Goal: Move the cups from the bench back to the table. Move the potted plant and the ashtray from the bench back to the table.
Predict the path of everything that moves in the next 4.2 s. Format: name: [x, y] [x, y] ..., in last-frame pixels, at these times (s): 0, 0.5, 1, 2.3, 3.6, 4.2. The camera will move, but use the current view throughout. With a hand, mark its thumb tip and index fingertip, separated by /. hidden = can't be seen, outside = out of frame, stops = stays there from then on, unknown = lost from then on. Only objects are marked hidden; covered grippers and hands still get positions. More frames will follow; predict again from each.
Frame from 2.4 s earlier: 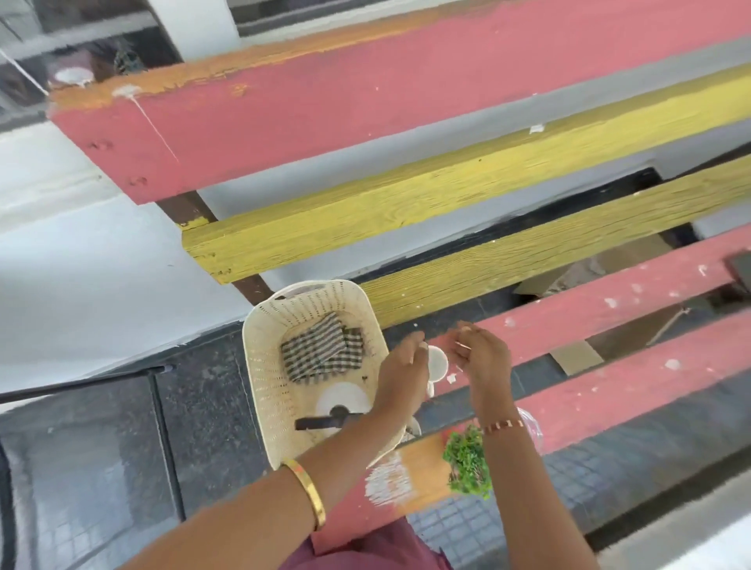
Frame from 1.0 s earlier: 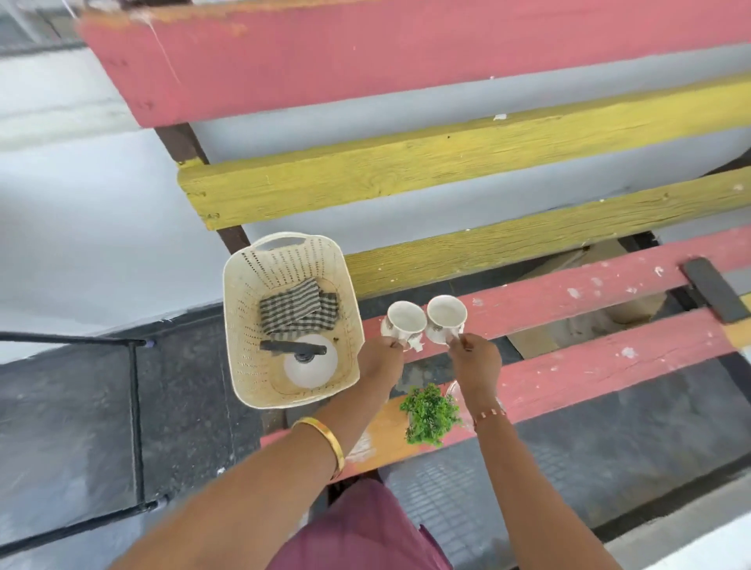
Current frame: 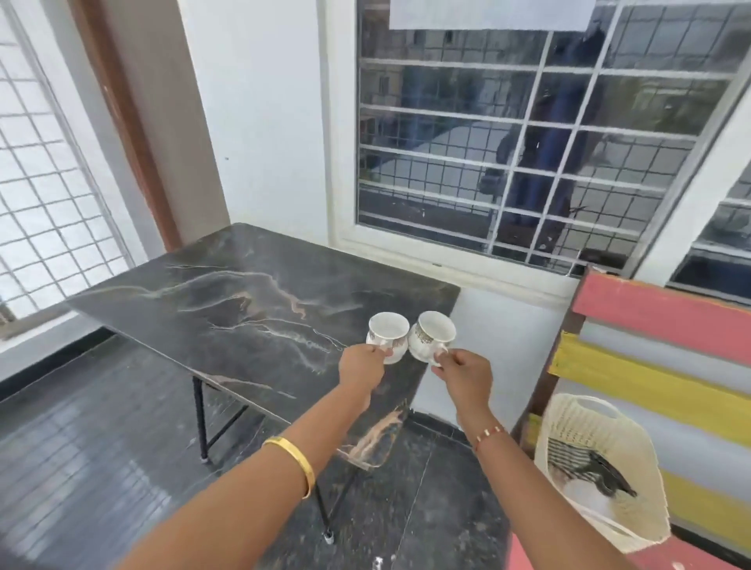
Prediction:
white ceramic cup: [388, 336] [280, 311] [263, 294] [250, 283] stops
white ceramic cup: [432, 335] [321, 312] [297, 296] [293, 297] stops
left hand: [381, 354]/[386, 355] [275, 323]/[279, 324] [255, 303]/[264, 305] [237, 289]/[240, 297] [376, 357]/[391, 342] [527, 512]/[551, 497]
right hand: [436, 352]/[433, 369] [329, 318]/[334, 332] [299, 301]/[295, 311] [286, 305]/[285, 314] [399, 380]/[421, 389] [560, 552]/outside

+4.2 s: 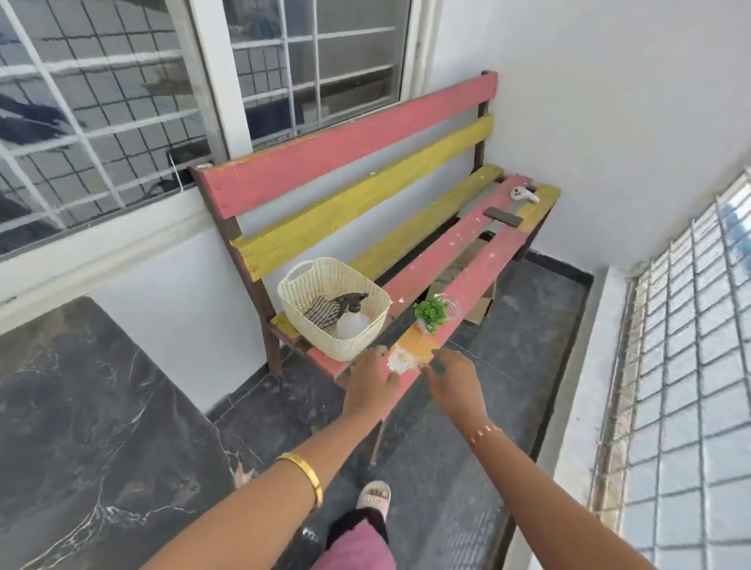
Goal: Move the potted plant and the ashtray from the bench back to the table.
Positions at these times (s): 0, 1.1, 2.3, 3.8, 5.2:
small green potted plant: [431, 314] [431, 314] [431, 309] outside outside
clear glass ashtray: [449, 309] [449, 309] [446, 315] [103, 423] outside
left hand: [394, 372]/[386, 348] [436, 316]/[418, 312] [430, 316]/[424, 315] [15, 505]/outside outside
right hand: [421, 364]/[431, 354] [461, 295]/[459, 292] [459, 303]/[446, 304] [140, 395]/[133, 398] [18, 365]/[36, 366]

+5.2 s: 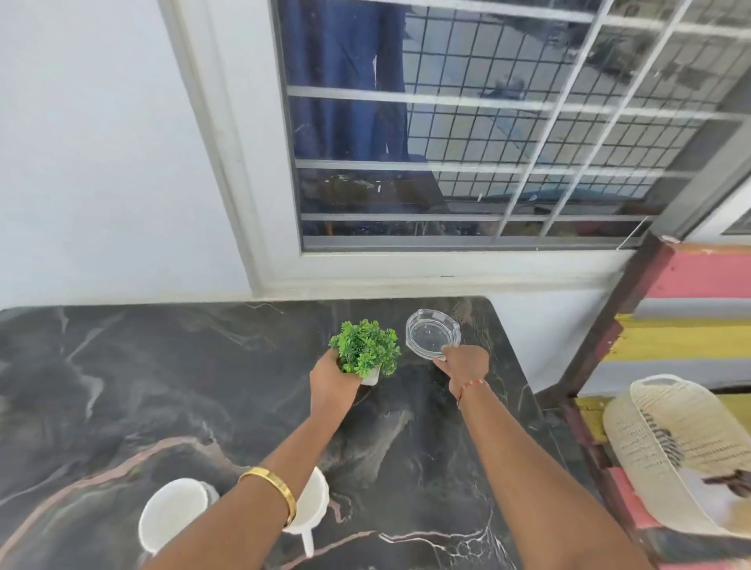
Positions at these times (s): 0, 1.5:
small green potted plant: [366, 350] outside
clear glass ashtray: [432, 334] [314, 408]
left hand: [366, 364]/[360, 358] outside
right hand: [457, 344]/[454, 346] outside/[5, 372]

